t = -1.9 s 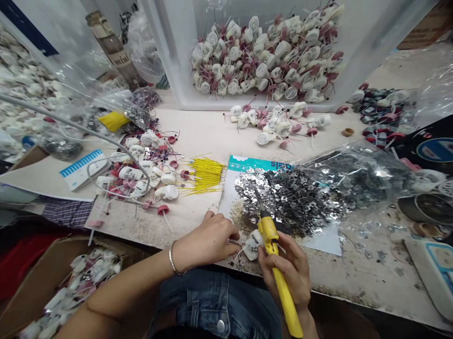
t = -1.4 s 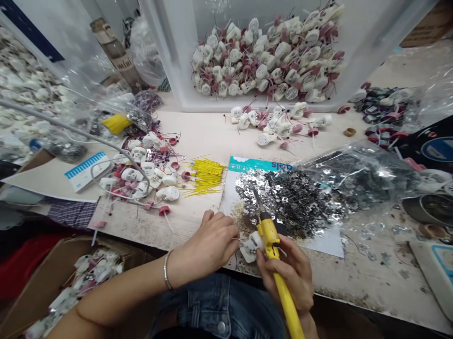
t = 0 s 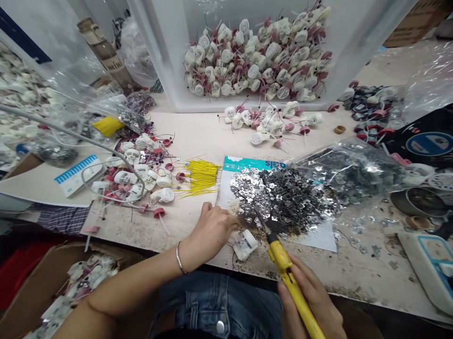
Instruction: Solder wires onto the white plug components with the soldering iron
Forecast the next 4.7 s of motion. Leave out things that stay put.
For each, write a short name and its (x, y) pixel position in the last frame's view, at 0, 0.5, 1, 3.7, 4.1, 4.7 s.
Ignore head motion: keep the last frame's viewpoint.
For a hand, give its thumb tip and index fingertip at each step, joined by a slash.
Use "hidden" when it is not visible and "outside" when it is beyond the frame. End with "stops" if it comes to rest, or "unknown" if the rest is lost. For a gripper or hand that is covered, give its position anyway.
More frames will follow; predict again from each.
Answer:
yellow soldering iron: (283, 266) (278, 267) (278, 268) hidden (312, 278) (255, 247)
left hand: (236, 224)/(234, 231) (242, 219)/(240, 224) (243, 219)/(240, 225) (258, 221)/(254, 230) (255, 224)/(252, 227) (231, 216)/(239, 210)
right hand: (285, 284)/(299, 269) (286, 289)/(283, 269) (283, 288)/(282, 271) unknown

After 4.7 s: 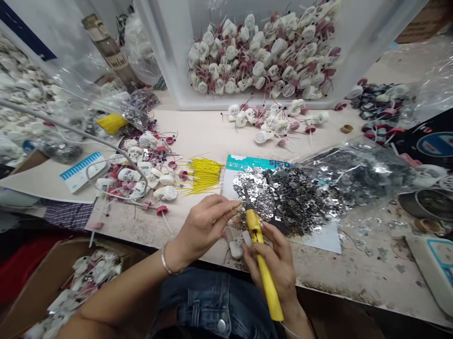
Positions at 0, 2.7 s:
white plug with wires: (239, 246) (242, 234)
left hand: (234, 215)/(242, 210) (231, 241)/(235, 249)

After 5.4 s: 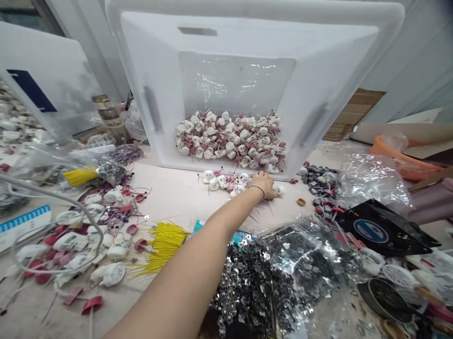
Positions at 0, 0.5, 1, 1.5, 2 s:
white plug with wires: hidden hidden (228, 211) outside outside
left hand: (278, 197)/(270, 185) (241, 198)/(243, 196) (221, 205)/(225, 196) outside/(179, 330) (145, 332)/(152, 320)

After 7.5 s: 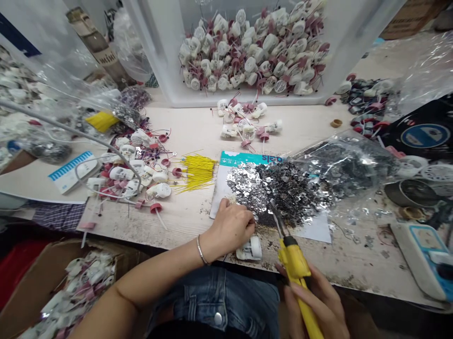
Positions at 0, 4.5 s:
white plug with wires: (250, 249) (229, 243)
left hand: (252, 223)/(248, 230) (235, 220)/(234, 224)

